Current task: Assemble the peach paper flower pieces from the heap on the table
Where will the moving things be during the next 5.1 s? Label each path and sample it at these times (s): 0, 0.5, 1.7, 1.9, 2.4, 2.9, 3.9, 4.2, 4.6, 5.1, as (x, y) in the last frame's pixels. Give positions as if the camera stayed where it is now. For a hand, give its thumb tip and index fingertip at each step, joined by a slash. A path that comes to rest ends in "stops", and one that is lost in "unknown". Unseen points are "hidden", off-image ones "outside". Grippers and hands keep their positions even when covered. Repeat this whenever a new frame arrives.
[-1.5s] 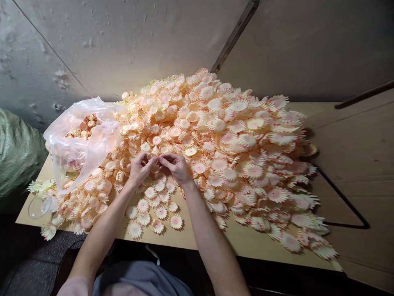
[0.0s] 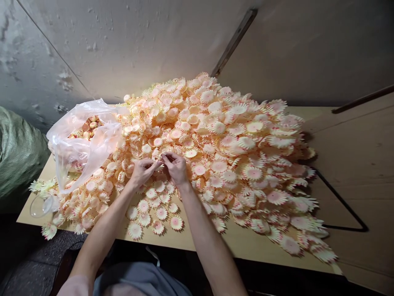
small peach paper flower: (161, 160) (155, 160) (160, 162) (156, 163) (155, 157) (152, 161) (155, 159) (153, 160) (159, 160) (154, 161)
left hand: (162, 164)/(153, 174) (156, 159)/(155, 161) (162, 166)/(154, 175) (156, 160)/(150, 173) (148, 158)/(151, 157) (154, 160)/(153, 156) (153, 159)/(154, 151) (151, 161)/(154, 154) (162, 169)/(161, 158) (156, 163)/(152, 163)
right hand: (163, 155)/(163, 157) (156, 164)/(157, 157) (163, 155)/(163, 157) (170, 152)/(169, 151) (164, 156)/(165, 155) (156, 165)/(157, 160) (159, 159)/(158, 160) stops

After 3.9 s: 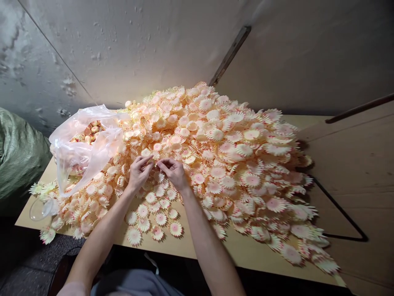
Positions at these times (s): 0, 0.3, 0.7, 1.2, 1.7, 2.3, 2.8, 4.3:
left hand: (153, 163)/(154, 156) (150, 165)/(154, 158) (161, 173)/(161, 162) (156, 168)/(152, 167) (158, 169)/(152, 161) (157, 168)/(156, 170) (158, 168)/(154, 162) (155, 165)/(149, 176)

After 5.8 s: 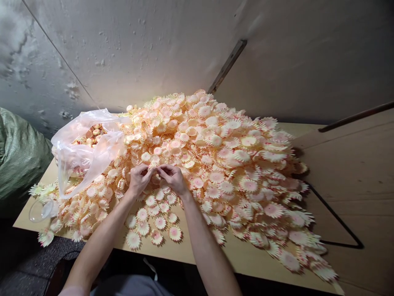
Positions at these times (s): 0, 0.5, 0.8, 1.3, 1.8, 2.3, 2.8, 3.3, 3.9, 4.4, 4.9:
left hand: (156, 168)/(151, 177) (155, 168)/(151, 168) (154, 167)/(152, 172) (154, 167)/(151, 174) (155, 167)/(152, 172) (149, 166)/(148, 170) (150, 165)/(148, 169) (149, 164)/(148, 169) (150, 164)/(146, 164) (153, 167)/(150, 161) (155, 171)/(157, 167)
right hand: (158, 171)/(156, 171) (158, 170)/(157, 170) (158, 171)/(157, 167) (159, 175)/(156, 169) (157, 174)/(154, 171) (154, 176)/(152, 176) (154, 177)/(153, 168) (152, 179)/(152, 181) (158, 175)/(163, 180) (158, 172)/(158, 174) (159, 170)/(157, 170)

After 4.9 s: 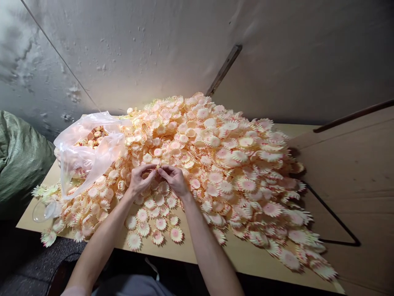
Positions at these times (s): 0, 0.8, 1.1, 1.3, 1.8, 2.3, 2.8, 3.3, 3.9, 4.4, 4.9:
left hand: (156, 172)/(157, 167) (156, 173)/(159, 168) (156, 170)/(157, 167) (156, 169)/(156, 169) (156, 170)/(157, 170) (159, 172)/(157, 168) (158, 171)/(157, 167) (162, 176)/(157, 165) (156, 169)/(153, 160) (152, 168)/(149, 158) (151, 166)/(147, 158)
right hand: (160, 171)/(158, 171) (159, 173)/(157, 170) (158, 174)/(156, 171) (158, 174)/(156, 172) (158, 175)/(156, 172) (158, 174)/(155, 172) (158, 175)/(156, 172) (157, 176)/(155, 173) (156, 174)/(154, 173) (152, 176)/(153, 170) unknown

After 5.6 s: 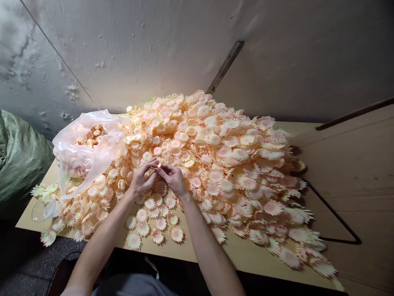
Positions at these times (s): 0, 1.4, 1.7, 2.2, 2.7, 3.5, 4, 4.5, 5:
left hand: (156, 173)/(158, 169) (155, 169)/(156, 169) (154, 167)/(156, 165) stops

